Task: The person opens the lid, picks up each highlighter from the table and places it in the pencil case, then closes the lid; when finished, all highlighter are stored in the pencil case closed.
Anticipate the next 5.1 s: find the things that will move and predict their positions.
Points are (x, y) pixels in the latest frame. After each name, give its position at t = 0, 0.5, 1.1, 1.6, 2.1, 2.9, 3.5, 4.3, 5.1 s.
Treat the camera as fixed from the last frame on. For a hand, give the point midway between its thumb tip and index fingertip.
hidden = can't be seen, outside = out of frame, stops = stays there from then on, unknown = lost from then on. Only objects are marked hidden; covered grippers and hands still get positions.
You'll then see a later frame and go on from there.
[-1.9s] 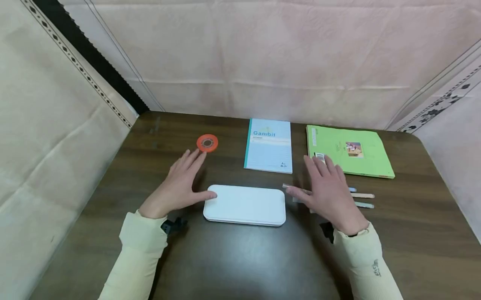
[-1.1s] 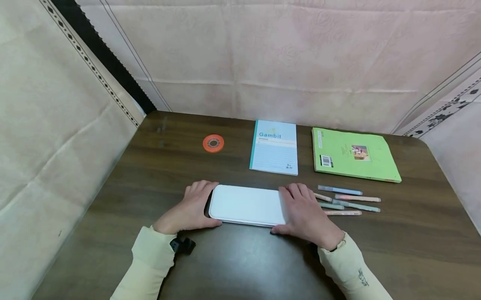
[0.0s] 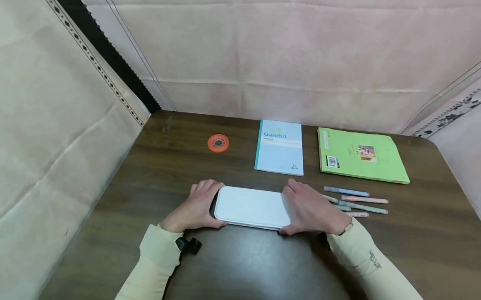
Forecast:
white plastic pencil case: (253, 208) (254, 208) (254, 209) (256, 205) (257, 198) stops
blue highlighter: (346, 192) (346, 192) (346, 192) (346, 192) (346, 192) (346, 192) (346, 192) (346, 192) (352, 177)
right hand: (281, 215) (281, 214) (282, 210) (292, 195) (297, 176) (314, 170) (360, 185) (361, 193) (369, 185)

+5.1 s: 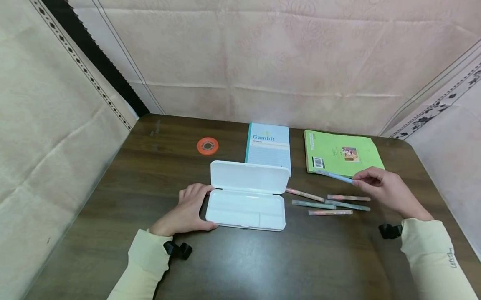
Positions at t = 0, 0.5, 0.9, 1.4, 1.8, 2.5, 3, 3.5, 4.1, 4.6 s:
blue highlighter: (337, 176) (313, 173) (273, 194) (258, 199) stops
right hand: (352, 183) (331, 182) (288, 197) (271, 203) (274, 198) (312, 184) (346, 188) (367, 197) (362, 198) (361, 199)

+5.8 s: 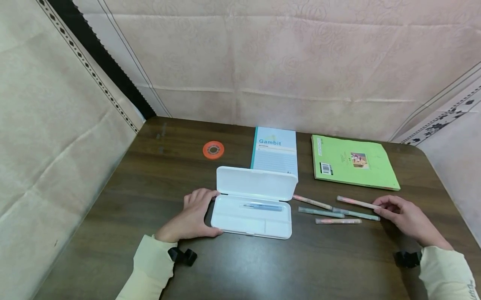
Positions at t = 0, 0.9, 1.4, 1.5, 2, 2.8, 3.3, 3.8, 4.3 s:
pink highlighter: (358, 203) (358, 203) (359, 202) (359, 202) (350, 196) (300, 199) (273, 205) (263, 204) (263, 204)
right hand: (372, 207) (373, 208) (373, 207) (373, 207) (366, 202) (313, 202) (286, 210) (278, 210) (296, 204)

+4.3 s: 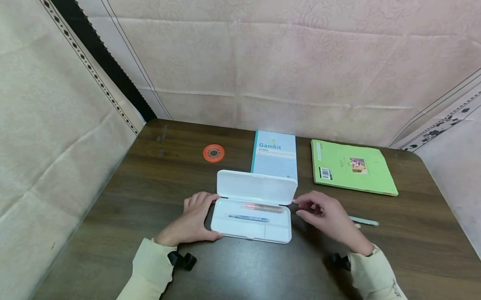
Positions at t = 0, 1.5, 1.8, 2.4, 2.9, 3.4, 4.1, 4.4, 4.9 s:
mint green highlighter: (358, 220) (354, 218) (355, 220) (353, 220) (359, 217) (351, 208) (315, 208) (299, 209) (276, 213)
right hand: (296, 208) (367, 223) (370, 226) (370, 227) (375, 225) (367, 216) (333, 215) (314, 215) (292, 218)

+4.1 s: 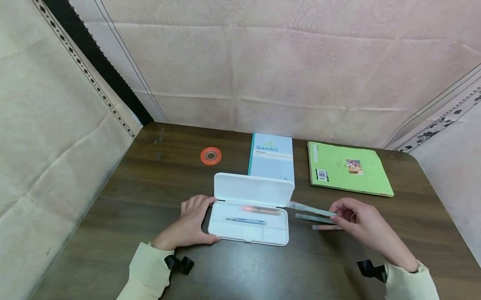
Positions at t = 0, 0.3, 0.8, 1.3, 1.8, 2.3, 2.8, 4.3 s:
mint green highlighter: (312, 209) (296, 211) (273, 215) (263, 217) stops
right hand: (330, 217) (311, 216) (289, 220) (281, 218) (288, 214) (316, 204) (331, 207) (328, 212)

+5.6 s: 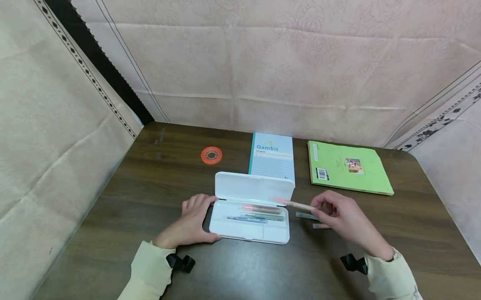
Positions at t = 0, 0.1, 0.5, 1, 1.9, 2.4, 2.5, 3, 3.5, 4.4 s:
peach and pink highlighter: (296, 205) (291, 206) (273, 211) (265, 213) (261, 212) stops
pink highlighter: (325, 226) (325, 226) (325, 226) (325, 226) (325, 226) (325, 226) (325, 226) (325, 226) (325, 226) (336, 228)
right hand: (311, 211) (306, 212) (292, 216) (282, 217) (287, 212) (319, 205) (326, 205) (351, 209) (355, 222) (353, 229)

